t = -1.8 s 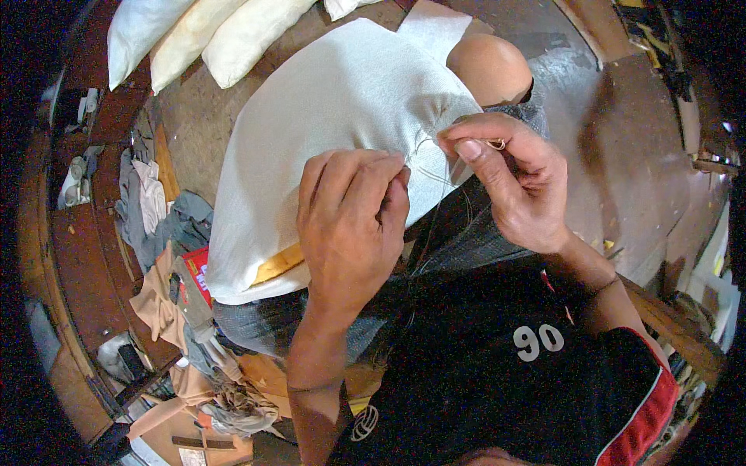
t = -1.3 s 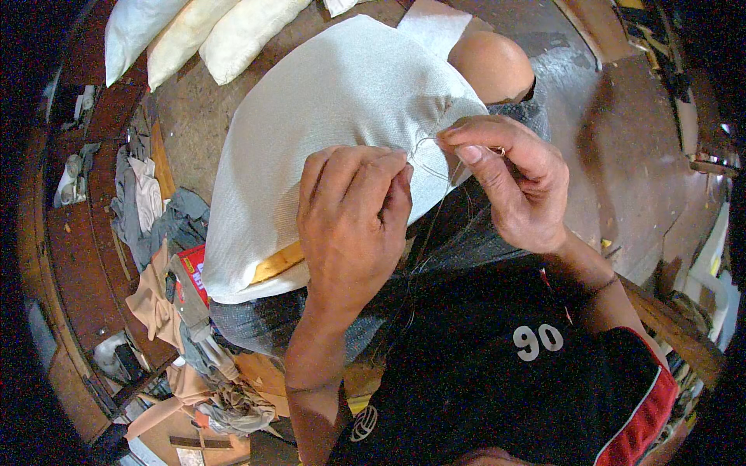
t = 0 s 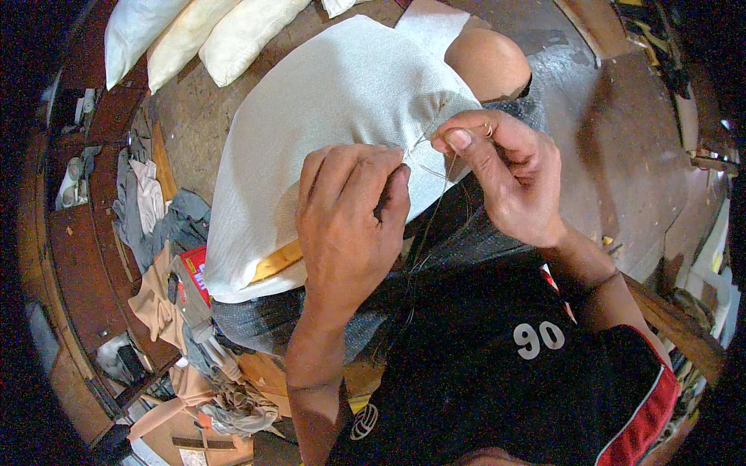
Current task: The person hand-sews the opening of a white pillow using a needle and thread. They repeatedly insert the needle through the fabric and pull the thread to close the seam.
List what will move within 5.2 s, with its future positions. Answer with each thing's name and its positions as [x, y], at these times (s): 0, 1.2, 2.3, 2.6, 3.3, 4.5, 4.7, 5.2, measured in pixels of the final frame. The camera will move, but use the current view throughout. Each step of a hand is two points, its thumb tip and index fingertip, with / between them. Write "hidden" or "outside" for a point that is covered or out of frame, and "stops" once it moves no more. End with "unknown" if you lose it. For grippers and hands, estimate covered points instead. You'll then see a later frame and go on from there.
white pillow: [330, 137] [331, 136] [331, 138] [332, 136] [335, 158] stops
curved needle with thread: [443, 136] [437, 133] [430, 138] [422, 140] [218, 335] [287, 412] [291, 415] [367, 286]
left hand: [397, 174]/[397, 158] [395, 176]/[396, 154] [397, 175]/[393, 168] [394, 173]/[393, 164] [223, 348]/[225, 346] [317, 410]/[317, 407] [280, 407]/[282, 400] [380, 314]/[370, 321]
right hand: [458, 136]/[444, 138] [454, 134]/[439, 134] [450, 121]/[434, 135] [446, 121]/[426, 123] [454, 138]/[424, 120] [399, 268]/[364, 267] [446, 297]/[419, 296] [428, 321]/[397, 278]

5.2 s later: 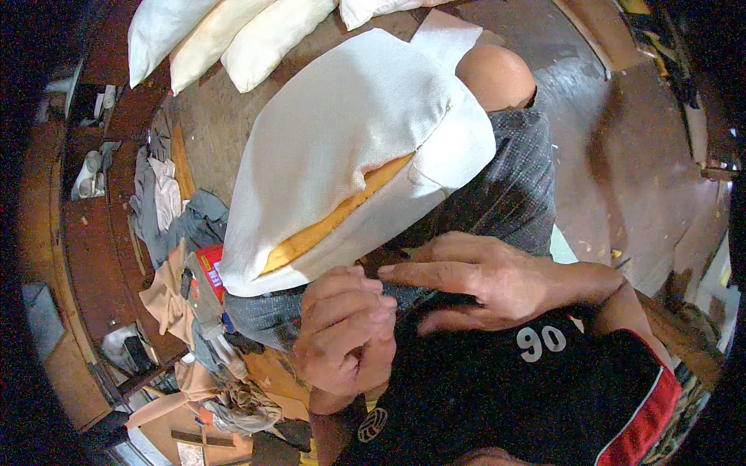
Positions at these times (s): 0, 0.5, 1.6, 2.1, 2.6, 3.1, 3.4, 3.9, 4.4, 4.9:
white pillow: [353, 161] [353, 161] [315, 165] [320, 163] [340, 150] [346, 144] [346, 148] stops
curved needle with thread: [375, 280] [388, 255] [366, 137] [390, 149] [481, 136] [459, 150] [451, 154] [448, 163] stops
left hand: [386, 307]/[376, 310] [375, 265]/[366, 246] [336, 202]/[339, 174] [358, 219]/[361, 197] [392, 190]/[387, 165] [397, 189]/[398, 163] [396, 189]/[399, 165] unknown
right hand: [431, 317]/[403, 275] [430, 266]/[420, 255] [401, 170]/[384, 150] [423, 181]/[399, 161] [495, 140]/[474, 124] [478, 160]/[466, 148] [469, 166]/[462, 153] [462, 175]/[453, 161] [462, 180]/[453, 163] [459, 173]/[451, 164]

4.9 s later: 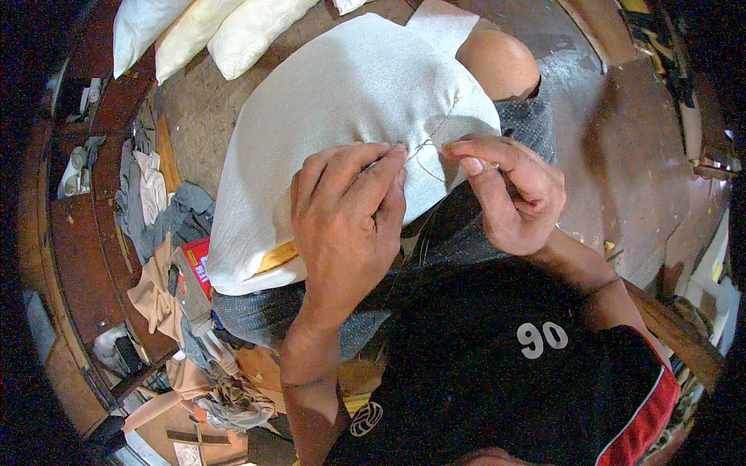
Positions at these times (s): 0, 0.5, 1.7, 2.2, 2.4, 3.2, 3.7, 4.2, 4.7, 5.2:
curved needle with thread: [452, 151] [449, 142] [428, 139] [374, 195] [318, 264] [298, 409] [358, 382] [290, 398] [364, 280] [430, 245]
left hand: [393, 179]/[398, 154] [394, 178]/[400, 153] [396, 173]/[395, 158] [366, 198]/[368, 193] [308, 281]/[310, 274] [327, 386]/[325, 388] [344, 388]/[341, 391] [283, 383]/[285, 383] [378, 351]/[355, 351] [388, 266]/[379, 260]
right hand: [465, 161]/[457, 151] [468, 146]/[453, 139] [455, 123]/[433, 128] [450, 121]/[430, 100] [448, 125]/[425, 116] [500, 187]/[478, 156] [437, 245]/[416, 236] [457, 300]/[440, 305] [481, 260]/[468, 222] [465, 263]/[448, 250]

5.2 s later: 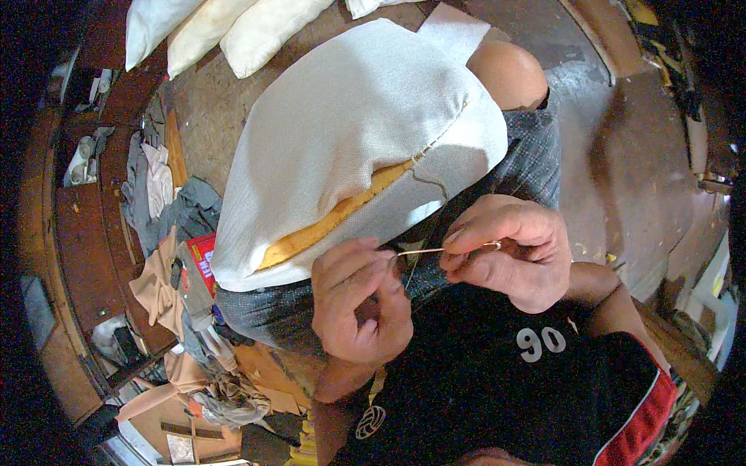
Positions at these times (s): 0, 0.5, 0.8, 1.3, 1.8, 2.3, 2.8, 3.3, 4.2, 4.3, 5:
white pillow: [354, 154] [333, 145] [328, 151] [331, 147] [344, 143] [346, 142] [349, 142] [351, 142] stops
curved needle with thread: [434, 250] [423, 140] [413, 144] [418, 140] [495, 117] [526, 107] [504, 129] [465, 164] [448, 162] stops
left hand: [392, 270]/[384, 263] [338, 192]/[335, 165] [340, 195]/[341, 174] [373, 208]/[374, 172] [397, 190]/[396, 159] [401, 181]/[400, 160] [399, 182]/[399, 168] [403, 180]/[398, 167] [397, 183]/[395, 169] stops
right hand: [466, 270]/[451, 256] [439, 156]/[413, 137] [423, 165]/[403, 144] [442, 166]/[425, 149] [502, 123]/[484, 109] [555, 113]/[536, 92] [535, 121]/[508, 112] [485, 173]/[473, 158] [472, 183]/[457, 171] [471, 184]/[456, 172] [464, 176]/[455, 166]

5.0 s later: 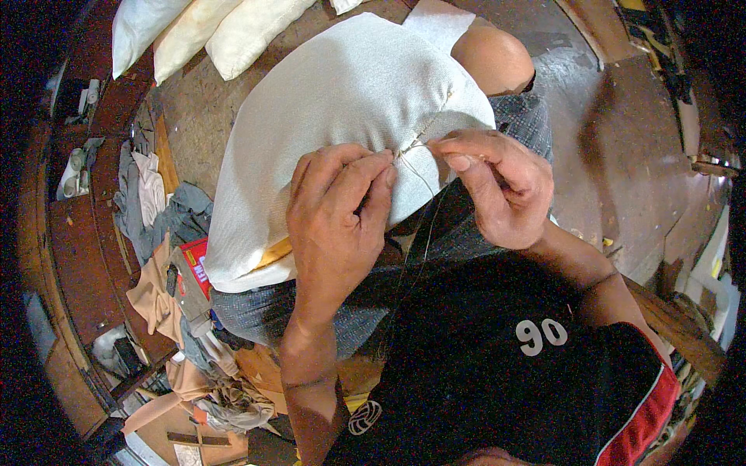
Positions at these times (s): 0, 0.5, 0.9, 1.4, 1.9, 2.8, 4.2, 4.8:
curved needle with thread: [438, 147] [433, 150] [432, 149] [434, 142] [425, 138] [418, 145] [335, 196] [199, 344]
left hand: [387, 173]/[384, 159] [381, 176]/[381, 158] [381, 177]/[383, 156] [385, 178]/[383, 164] [386, 176]/[384, 161] [387, 179]/[384, 164] [335, 198]/[334, 190] [172, 375]/[170, 365]
right hand: [454, 161]/[444, 150] [452, 168]/[441, 155] [453, 156]/[439, 147] [459, 132]/[440, 142] [452, 121]/[431, 133] [448, 124]/[429, 136] [443, 142]/[428, 107] [486, 160]/[449, 130]

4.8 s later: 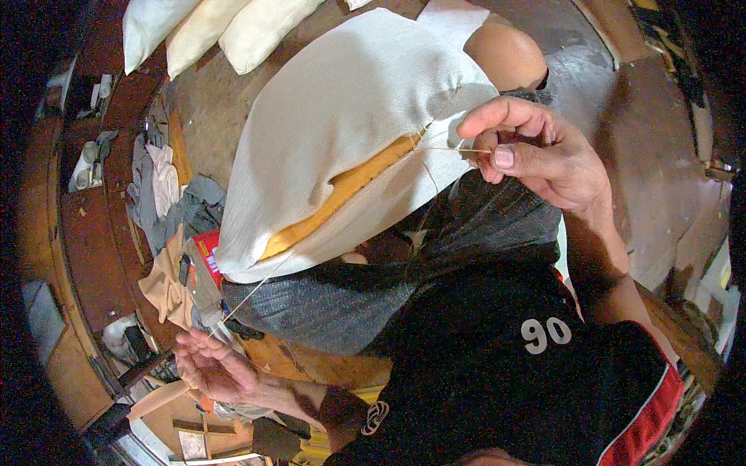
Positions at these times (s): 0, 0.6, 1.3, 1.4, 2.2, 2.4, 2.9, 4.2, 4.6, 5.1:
white pillow: [353, 146] [353, 146] [353, 146] [353, 146] [332, 134] [332, 131] [341, 135] [350, 138] [348, 141] [349, 134]
curved needle with thread: [210, 332] [246, 390] [305, 394] [262, 376] [412, 115] [414, 117] [430, 173] [388, 247] [475, 181] [459, 143]
left hand: [182, 363]/[180, 353] [246, 397]/[239, 393] [293, 389]/[295, 394] [256, 366]/[256, 371] [352, 172]/[350, 145] [351, 176]/[353, 151] [387, 186]/[380, 153] [385, 181]/[385, 161] [389, 181]/[385, 163] [391, 172]/[387, 159]
right hand: [492, 158]/[457, 128] [494, 135]/[475, 106] [437, 356]/[399, 356] [451, 350]/[415, 350] [444, 133]/[445, 122] [440, 140]/[438, 126] [431, 198]/[438, 176] [401, 268]/[389, 261] [477, 201]/[475, 175] [455, 148]/[464, 123]

